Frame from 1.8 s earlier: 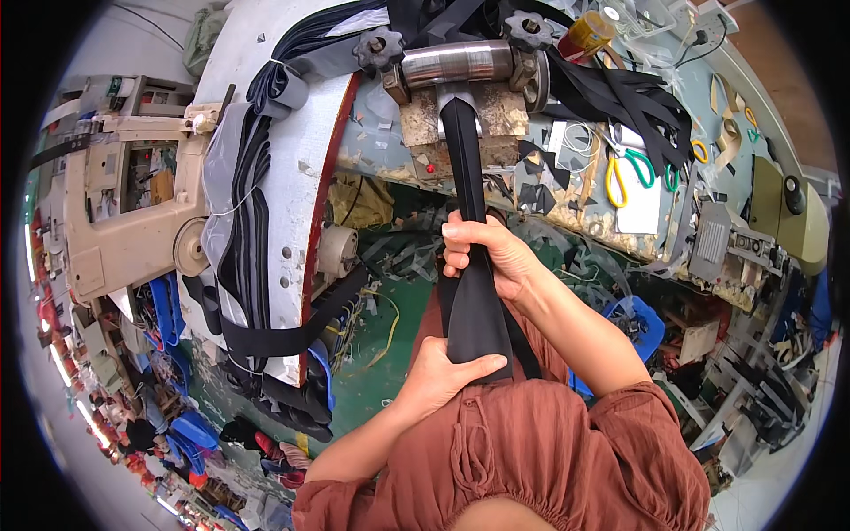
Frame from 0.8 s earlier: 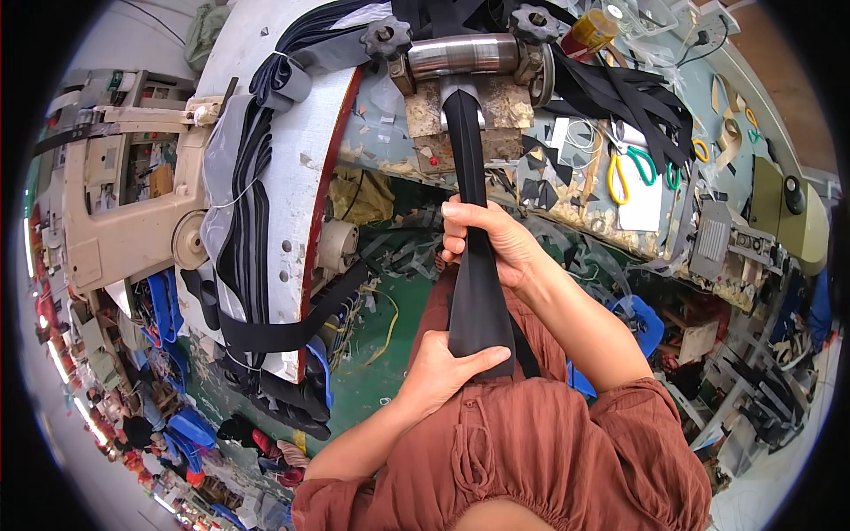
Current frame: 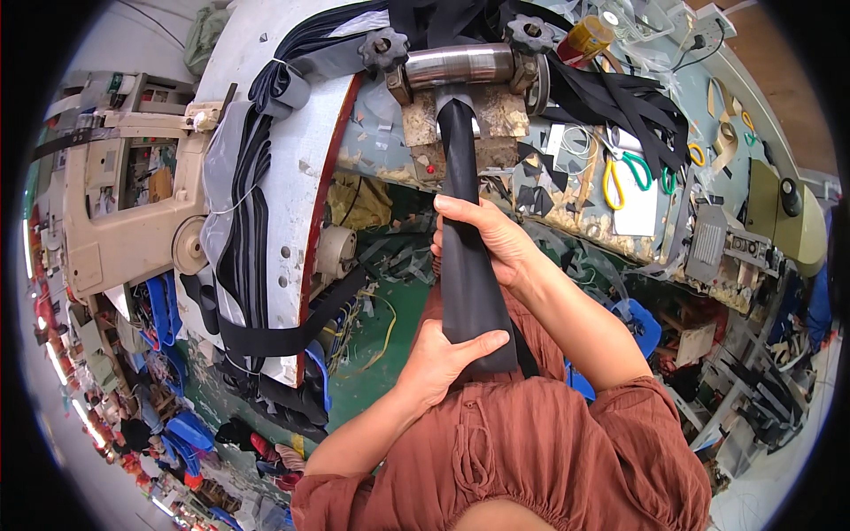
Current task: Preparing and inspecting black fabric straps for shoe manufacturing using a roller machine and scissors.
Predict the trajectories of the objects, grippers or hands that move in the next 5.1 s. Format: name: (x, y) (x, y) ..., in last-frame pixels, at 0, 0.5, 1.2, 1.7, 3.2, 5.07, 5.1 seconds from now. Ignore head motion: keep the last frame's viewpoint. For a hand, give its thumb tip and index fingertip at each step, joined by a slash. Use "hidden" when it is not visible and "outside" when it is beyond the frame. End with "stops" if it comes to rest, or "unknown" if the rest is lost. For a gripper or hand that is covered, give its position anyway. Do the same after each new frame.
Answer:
black fabric strap: (466, 252) (460, 233) (456, 164) (446, 23) hidden hidden hidden
black fabric strap: (276, 341) (276, 341) (276, 341) (276, 341) (154, 324) (300, 233) (333, 227)
left hand: (502, 339)/(493, 323) (499, 319)/(491, 302) (489, 320)/(496, 325) (434, 270)/(444, 270) (130, 354)/(130, 353) (303, 305)/(238, 265) (329, 307)/(246, 276)
right hand: (441, 202)/(443, 214) (443, 194)/(431, 194) (439, 192)/(430, 195) outside/(475, 14) (183, 310)/(172, 282) (327, 325)/(324, 254) (331, 330)/(329, 259)

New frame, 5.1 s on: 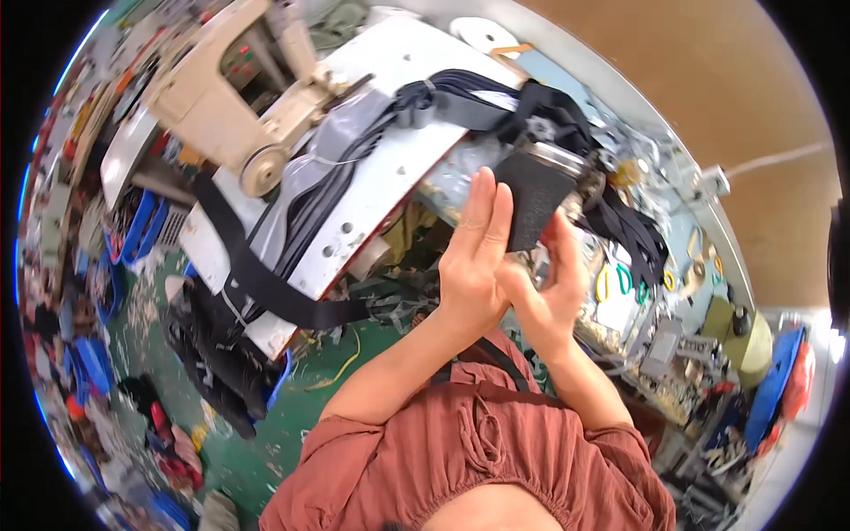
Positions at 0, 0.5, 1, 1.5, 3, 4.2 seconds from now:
black fabric strap: (531, 199) (609, 251) (600, 256) (604, 252) (633, 267) (614, 269)
yellow and green scissors: (608, 273) (608, 273) (608, 273) (608, 273) (591, 317) (586, 295)
left hand: (510, 237)/(503, 185) (584, 255)/(586, 242) (534, 203)/(519, 210) (585, 269)/(587, 244) (620, 254)/(618, 247) (600, 267)/(598, 258)
right hand: (515, 247)/(538, 209) (616, 260)/(612, 246) (614, 257)/(609, 258) (599, 271)/(592, 258) (607, 332)/(597, 312) (588, 288)/(595, 298)

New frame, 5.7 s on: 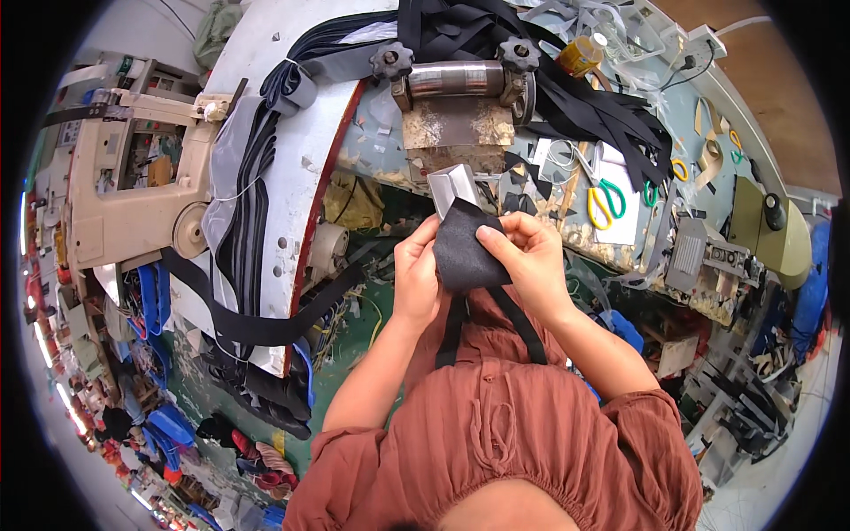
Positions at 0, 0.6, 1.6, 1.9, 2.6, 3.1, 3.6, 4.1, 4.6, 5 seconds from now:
black fabric strap: (466, 250) (470, 297) (513, 453) (544, 468) (556, 456) (534, 421) (523, 404) (513, 402) (505, 393) (513, 381)
metal folding guide: (453, 190) (457, 244) (518, 382) (570, 393) (584, 372) (564, 348) (542, 344) (545, 345) (542, 345) (541, 322)
left hand: (446, 232)/(461, 216) (464, 295)/(466, 290) (514, 401)/(501, 395) (529, 419)/(528, 402) (534, 389)/(525, 376) (521, 357)/(500, 353) (513, 352)/(504, 341) (501, 347)/(486, 335) (498, 344)/(482, 330) (501, 322)/(487, 313)
right hand: (484, 231)/(486, 233) (487, 295)/(500, 288) (561, 451)/(587, 446) (666, 468)/(672, 450) (677, 459)/(719, 446) (680, 386)/(683, 383) (597, 374)/(627, 357) (633, 356)/(637, 361) (635, 334)/(647, 335) (596, 326)/(630, 308)

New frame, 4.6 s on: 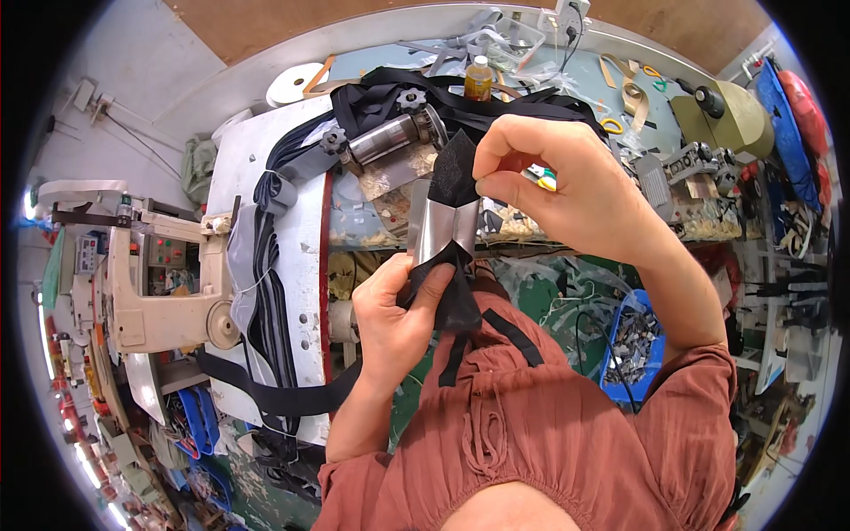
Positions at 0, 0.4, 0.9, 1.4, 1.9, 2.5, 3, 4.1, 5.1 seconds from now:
black fabric strap: (456, 292) (457, 280) (463, 279) (437, 249) (431, 254) (425, 248) (430, 264) (431, 262) (438, 259)
metal folding guide: (444, 226) (432, 210) (433, 211) (403, 187) (392, 179) (383, 163) stops
left hand: (447, 271)/(434, 269) (443, 255)/(431, 254) (450, 252)/(436, 251) (423, 223)/(431, 238) (404, 197)/(394, 210) (436, 251)/(441, 253) (472, 303)/(465, 298) (480, 310)/(468, 309) (489, 317)/(481, 312)
right hand: (497, 183)/(497, 173) (455, 186)/(462, 161) (449, 185)/(454, 167) (469, 280)/(444, 242) (446, 293)/(439, 298) (454, 297)/(449, 296) (411, 229)/(403, 249) (406, 245)/(410, 251) (437, 215)/(413, 247)

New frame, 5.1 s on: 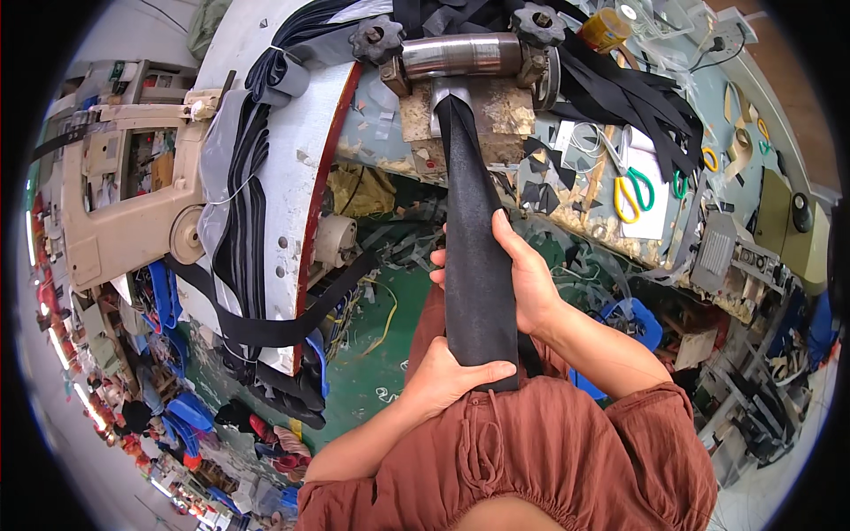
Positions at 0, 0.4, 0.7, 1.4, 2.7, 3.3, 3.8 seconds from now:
left hand: (511, 368)/(501, 341) (508, 351)/(497, 333) (506, 358)/(496, 324) (486, 331)/(492, 337) (490, 340)/(490, 344) (495, 343)/(493, 347) (492, 333)/(489, 334)
right hand: (502, 208)/(450, 233) (493, 213)/(455, 240) (496, 210)/(459, 241) (468, 191)/(432, 211) (429, 209)/(446, 220) (435, 212)/(440, 217) (433, 206)/(440, 215)

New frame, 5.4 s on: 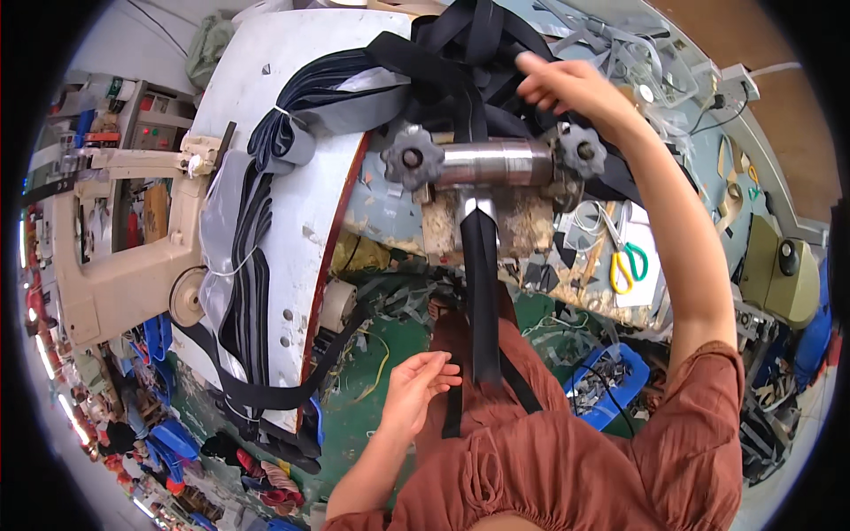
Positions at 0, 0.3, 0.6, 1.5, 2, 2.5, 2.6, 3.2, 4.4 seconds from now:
black fabric strap: (478, 246) (462, 124) (462, 109) (445, 17) hidden outside outside (607, 3) hidden
black fabric strap: (268, 396) (268, 396) (268, 396) (268, 396) hidden hidden hidden hidden (225, 383)
left hand: (438, 362)/(447, 361) (426, 332)/(436, 333) (429, 318)/(439, 319) (288, 168)/(302, 155) unknown
right hand: (536, 73)/(538, 96) (452, 100)/(459, 110) (454, 83)/(459, 101) outside unknown

